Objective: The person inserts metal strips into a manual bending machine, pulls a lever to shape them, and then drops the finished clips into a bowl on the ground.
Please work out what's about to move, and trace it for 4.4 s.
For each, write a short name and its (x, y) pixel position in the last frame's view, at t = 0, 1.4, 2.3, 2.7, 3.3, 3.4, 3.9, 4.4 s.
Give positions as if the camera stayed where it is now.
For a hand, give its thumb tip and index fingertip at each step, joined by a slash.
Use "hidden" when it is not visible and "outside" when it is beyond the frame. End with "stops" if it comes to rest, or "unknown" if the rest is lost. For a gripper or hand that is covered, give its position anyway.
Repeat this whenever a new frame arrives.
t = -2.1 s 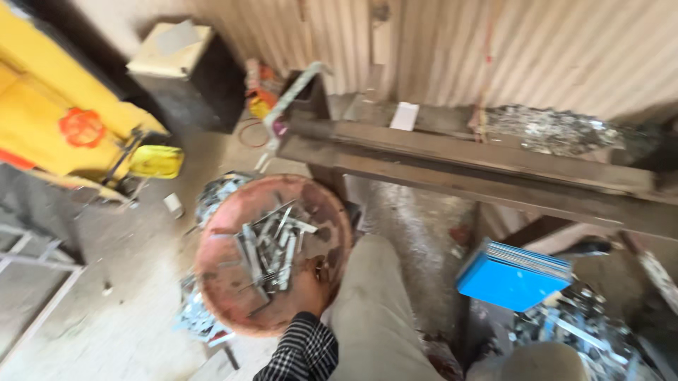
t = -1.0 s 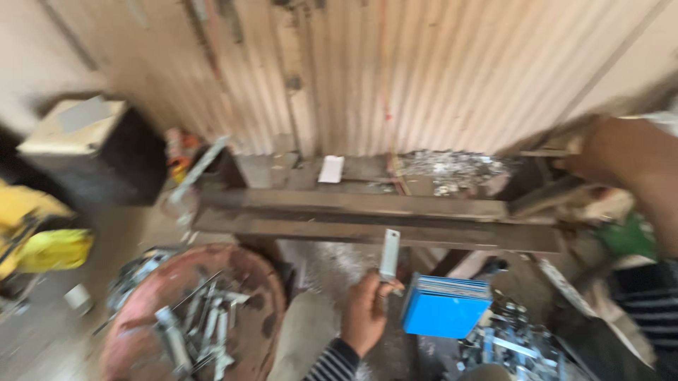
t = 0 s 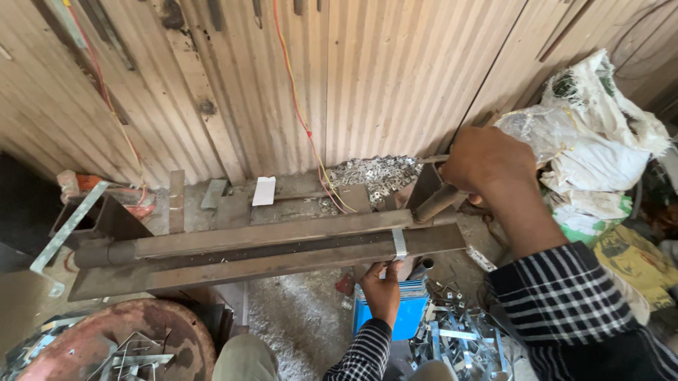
bending machine lever handle: (438, 202) (448, 214) (446, 193) (442, 194) (442, 256) (439, 267) (454, 225) (444, 212)
small bent metal strip: (399, 243) (499, 313) (404, 246) (403, 246) (401, 259) (402, 260) (423, 281) (511, 332)
left hand: (399, 263)/(398, 259) (470, 313)/(485, 297) (399, 271)/(405, 267) (401, 267)/(404, 266) (397, 278)/(395, 277) (399, 282)/(395, 283) (431, 310)/(431, 312) (522, 347)/(498, 326)
right hand: (458, 172)/(467, 169) (471, 196)/(479, 194) (463, 161)/(466, 168) (460, 154)/(466, 156) (457, 280)/(471, 288) (448, 296)/(464, 296) (448, 224)/(484, 214) (453, 186)/(476, 174)

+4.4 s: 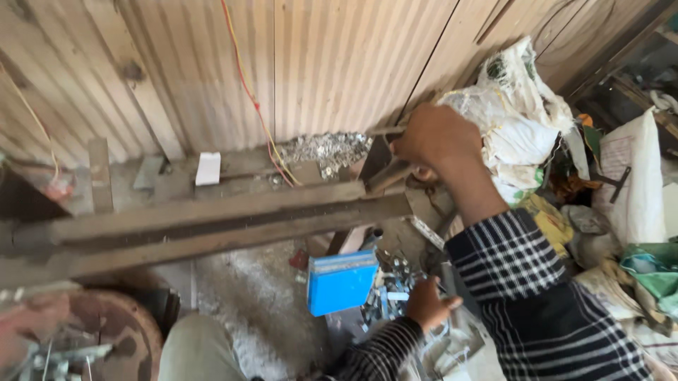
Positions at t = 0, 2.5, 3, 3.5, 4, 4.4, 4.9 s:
bending machine lever handle: (390, 175) hidden (377, 163) (386, 165) (385, 157) (381, 172) (380, 219)
small bent metal strip: hidden outside (115, 315) (358, 220) (350, 213) (347, 213) (341, 232)
left hand: (458, 298)/(438, 282) outside (132, 338)/(144, 325) (355, 245)/(362, 243) (346, 235)/(350, 230) (341, 234)/(346, 233) (342, 279)/(346, 270)

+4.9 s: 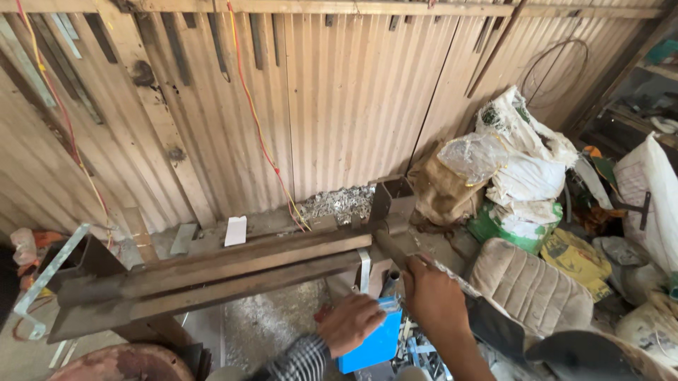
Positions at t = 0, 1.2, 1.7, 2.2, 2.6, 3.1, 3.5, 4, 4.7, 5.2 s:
bending machine lever handle: (397, 255) (396, 218) (393, 215) (391, 206) (390, 213) (395, 235) (395, 274) (396, 235) (394, 199) (394, 196)
small bent metal strip: (366, 273) (394, 258) (366, 260) (367, 258) (368, 259) (365, 269) (377, 287) (376, 269) (381, 262) (383, 261)
left hand: (371, 318)/(373, 309) (384, 286)/(389, 278) (367, 285)/(371, 275) (368, 283)/(371, 277) (367, 277)/(373, 278) (367, 294)/(365, 286) (377, 296)/(383, 286) (379, 292)/(384, 288) (385, 282)/(389, 272) (389, 278)/(392, 267)
right hand: (405, 271)/(410, 265) (392, 206)/(404, 204) (390, 201)/(408, 207) (391, 188)/(404, 188) (397, 187)/(403, 185) (408, 234)/(409, 235) (403, 318)/(411, 289) (406, 241)/(415, 237) (398, 161)/(407, 165) (398, 162)/(407, 164)

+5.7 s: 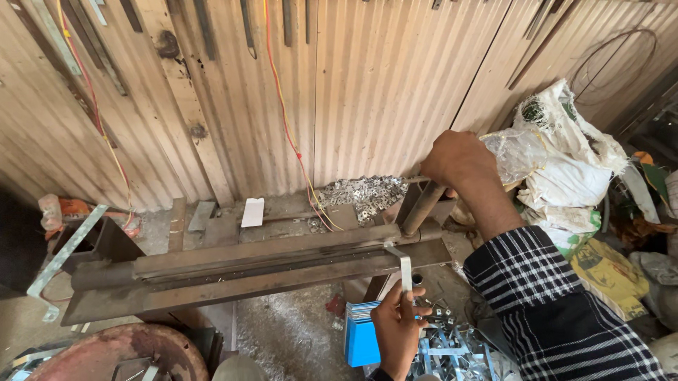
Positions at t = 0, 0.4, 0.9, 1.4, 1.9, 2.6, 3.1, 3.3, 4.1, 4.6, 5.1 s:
bending machine lever handle: (423, 207) (423, 206) (424, 209) (422, 223) (430, 273) (422, 216) (420, 200) stops
small bent metal strip: (406, 271) (404, 269) (395, 266) (390, 265) (387, 268) (409, 287) (390, 280) (367, 274) (401, 271) (402, 271) (392, 265)
left hand: (410, 292)/(416, 278) (406, 290)/(412, 279) (399, 286)/(405, 279) (389, 284)/(396, 281) (385, 287)/(392, 283) (407, 315)/(417, 311) (397, 322)/(405, 323) (388, 332)/(386, 317) (406, 295)/(416, 293) (406, 292)/(415, 289) (393, 287)/(401, 280)
right hand: (433, 167)/(442, 169) (432, 166)/(441, 166) (436, 169)/(444, 171) (433, 198)/(450, 190) (438, 299)/(451, 294) (430, 182)/(447, 178) (415, 154)/(433, 162) (416, 151)/(433, 155) (421, 154)/(433, 148) stops

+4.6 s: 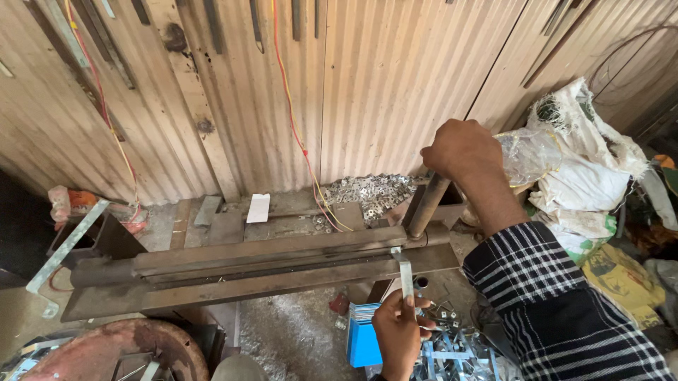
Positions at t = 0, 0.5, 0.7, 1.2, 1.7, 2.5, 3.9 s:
bending machine lever handle: (428, 205) (427, 206) (425, 204) (425, 207) (429, 222) (430, 288) (430, 212)
small bent metal strip: (406, 275) (396, 268) (392, 268) (390, 267) (393, 267) (393, 272) hidden
left hand: (410, 296)/(419, 294) (396, 291)/(404, 283) (387, 291)/(397, 289) (384, 286)/(391, 287) (383, 289)/(391, 287) (388, 287)/(396, 283) (446, 349)/(436, 340)
right hand: (427, 155)/(444, 152) (425, 155)/(443, 152) (430, 156)/(444, 155) (431, 158)/(446, 156) (440, 185)/(460, 186) (444, 320)/(453, 331) (432, 178)/(455, 169)

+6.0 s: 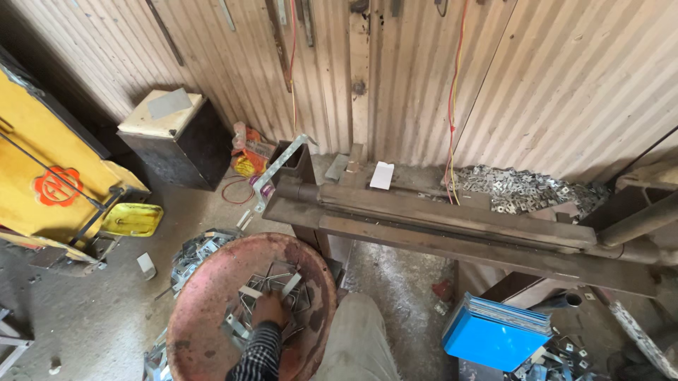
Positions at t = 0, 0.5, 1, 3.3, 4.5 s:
bending machine lever handle: hidden hidden (675, 228) hidden (644, 219)
long zigzag metal bracket: (278, 165) (287, 161) (343, 225) hidden hidden
left hand: (284, 301)/(282, 290) (277, 173)/(255, 163) (317, 249)/(318, 232) (248, 290)/(235, 297) (533, 299)/(541, 306)

